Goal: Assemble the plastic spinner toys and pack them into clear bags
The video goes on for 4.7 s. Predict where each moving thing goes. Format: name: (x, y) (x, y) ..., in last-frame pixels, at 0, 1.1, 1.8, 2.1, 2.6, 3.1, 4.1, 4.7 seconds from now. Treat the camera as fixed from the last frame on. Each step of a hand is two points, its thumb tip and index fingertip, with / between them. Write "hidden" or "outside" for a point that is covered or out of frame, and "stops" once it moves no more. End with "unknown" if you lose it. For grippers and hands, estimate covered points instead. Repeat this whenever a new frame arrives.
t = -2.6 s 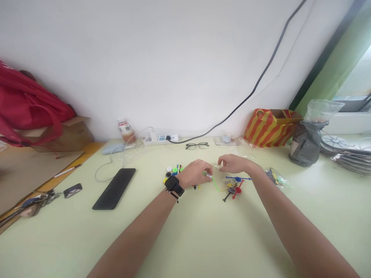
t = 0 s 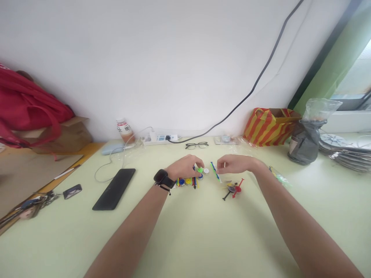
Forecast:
yellow plastic disc: (229, 185) (209, 152) (213, 158) (212, 162) (210, 169) (208, 175) stops
yellow plastic stick: (228, 184) (212, 152) (213, 156) (222, 160) (224, 168) stops
black plastic disc: (232, 189) (232, 189) (232, 189) (232, 189) (232, 189) (231, 177) (211, 149) (209, 186)
black plastic stick: (230, 192) (230, 192) (230, 192) (230, 192) (230, 194) (227, 176) (212, 149) (230, 185)
left hand: (201, 175)/(204, 171) (209, 153)/(211, 154) (213, 161)/(213, 163) (214, 173)/(216, 176) (211, 178)/(213, 182) (211, 178)/(212, 173) (213, 158)/(214, 158) (209, 191)/(211, 190)
right hand: (218, 175)/(221, 174) (211, 156)/(208, 154) (214, 159)/(215, 160) (224, 165)/(221, 162) (234, 192)/(231, 191) (232, 182)/(231, 178) (213, 154)/(212, 153) (237, 190)/(231, 182)

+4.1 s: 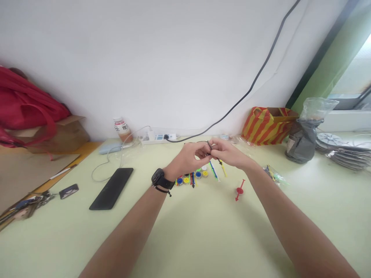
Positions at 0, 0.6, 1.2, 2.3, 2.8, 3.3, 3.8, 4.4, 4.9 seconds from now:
black plastic disc: (209, 148) (207, 185) (199, 178) stops
black plastic stick: (210, 148) (228, 184) (228, 184) (228, 184) (228, 184) (228, 184) (232, 186) (228, 175) (220, 170)
red plastic disc: (240, 190) (240, 190) (231, 183) (216, 160) (209, 155) (210, 182) (207, 178) stops
red plastic stick: (240, 190) (240, 190) (232, 182) (217, 161) (210, 150) (217, 170) stops
left hand: (211, 157)/(212, 157) (207, 189)/(209, 188) (201, 178)/(203, 169) (207, 172)/(206, 161) (213, 160)/(212, 161) (210, 186)/(213, 187) (211, 183)/(213, 176) (200, 170)/(199, 166) (211, 177)/(211, 167)
right hand: (211, 153)/(210, 152) (235, 188)/(229, 181) (237, 187)/(230, 185) (218, 162)/(217, 160) (212, 153)/(214, 152) (220, 170)/(222, 165) (232, 187)/(235, 187) (230, 176)/(235, 177) (221, 166)/(222, 163)

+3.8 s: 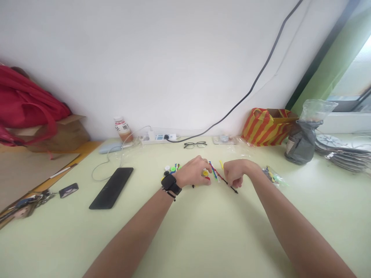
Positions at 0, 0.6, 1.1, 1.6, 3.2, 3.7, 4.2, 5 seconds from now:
yellow plastic stick: (221, 165) (221, 165) (224, 166) hidden (211, 180) stops
black plastic stick: (231, 187) (228, 175) (220, 170) (218, 172) (208, 174) hidden hidden hidden
red plastic stick: (218, 173) (218, 173) (218, 173) (217, 173) (206, 175) hidden hidden hidden
clear plastic bag: (274, 176) (274, 176) (274, 176) (274, 176) (245, 167) (239, 148) (280, 177) (280, 177)
left hand: (211, 184)/(213, 177) (200, 171)/(199, 166) (211, 177)/(211, 167) (210, 183)/(211, 178) (203, 171)/(202, 167) (214, 174)/(216, 164) (215, 170)/(216, 165) (219, 161)/(222, 158)
right hand: (232, 188)/(234, 187) (229, 177)/(235, 178) (221, 166)/(221, 164) (217, 169)/(216, 168) (251, 158)/(254, 158) (244, 136)/(244, 137) (267, 137)/(271, 134) (237, 172)/(237, 171)

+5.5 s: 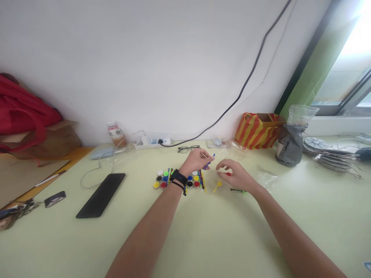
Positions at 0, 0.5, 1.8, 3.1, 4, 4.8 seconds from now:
blue plastic stick: (209, 161) (214, 168) (214, 177) stops
blue plastic disc: (206, 167) (215, 166) hidden hidden hidden (207, 173)
red plastic stick: (225, 173) hidden (219, 163) (218, 174) stops
red plastic disc: (229, 175) hidden (219, 162) (214, 172) hidden (214, 174)
yellow plastic stick: (217, 186) (217, 186) (217, 186) (225, 189) (227, 166) (225, 176)
yellow plastic disc: (219, 184) (219, 184) (219, 184) (227, 188) hidden (210, 178)
left hand: (217, 158)/(212, 162) (217, 169)/(215, 167) (223, 166)/(224, 163) (216, 177)/(216, 175) (215, 182)/(215, 178) (211, 184)/(210, 176)
right hand: (219, 174)/(217, 172) (216, 168)/(215, 166) (220, 164)/(221, 164) (229, 184)/(226, 184) (225, 168)/(223, 164) (239, 171)/(235, 170)

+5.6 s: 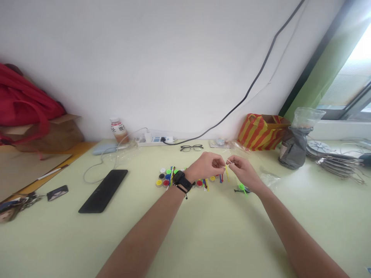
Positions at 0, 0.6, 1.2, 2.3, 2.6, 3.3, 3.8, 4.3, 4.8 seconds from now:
white plastic stick: (228, 163) (235, 186) stops
white plastic disc: (227, 163) (218, 178) hidden (218, 177) stops
green plastic stick: (242, 188) (242, 188) (237, 179) (227, 160) (227, 165) (231, 169) (225, 172) stops
green plastic disc: (241, 187) (241, 187) (236, 179) (226, 161) (226, 164) (220, 185) (216, 185) (212, 185) (212, 185)
black plastic stick: (242, 191) (242, 191) (242, 191) (242, 191) (242, 191) (242, 191) (242, 191) (242, 191) (251, 189)
left hand: (224, 171)/(225, 171) (219, 183)/(220, 180) (219, 181)/(218, 176) (227, 166)/(228, 158) (226, 171)/(225, 169) (220, 188)/(224, 188) (219, 190)/(217, 185) (218, 185)/(220, 179) (220, 169)/(221, 169)
right hand: (229, 165)/(227, 165) (235, 178)/(244, 181) (241, 184)/(242, 184) (227, 165)/(227, 163) (228, 168)/(227, 168) (231, 168)/(228, 161) (224, 175)/(221, 175) (241, 183)/(241, 183) (248, 189)/(253, 190)

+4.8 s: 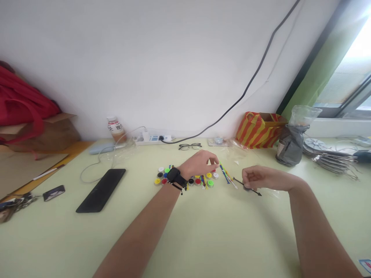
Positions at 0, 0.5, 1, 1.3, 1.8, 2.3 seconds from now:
black plastic stick: (247, 186) (226, 159) (223, 168) (231, 156) (224, 170) (224, 179)
black plastic disc: (247, 187) (225, 164) (222, 166) (222, 171) (221, 178) (220, 185)
left hand: (218, 167)/(218, 167) (224, 164)/(225, 164) (225, 172)/(224, 170) (227, 177)/(220, 175) (227, 196)/(226, 193) (215, 185)/(214, 172)
right hand: (245, 187)/(250, 187) (227, 162)/(228, 161) (224, 169)/(224, 170) (232, 165)/(228, 163) (226, 173)/(224, 172) (222, 174)/(222, 176)

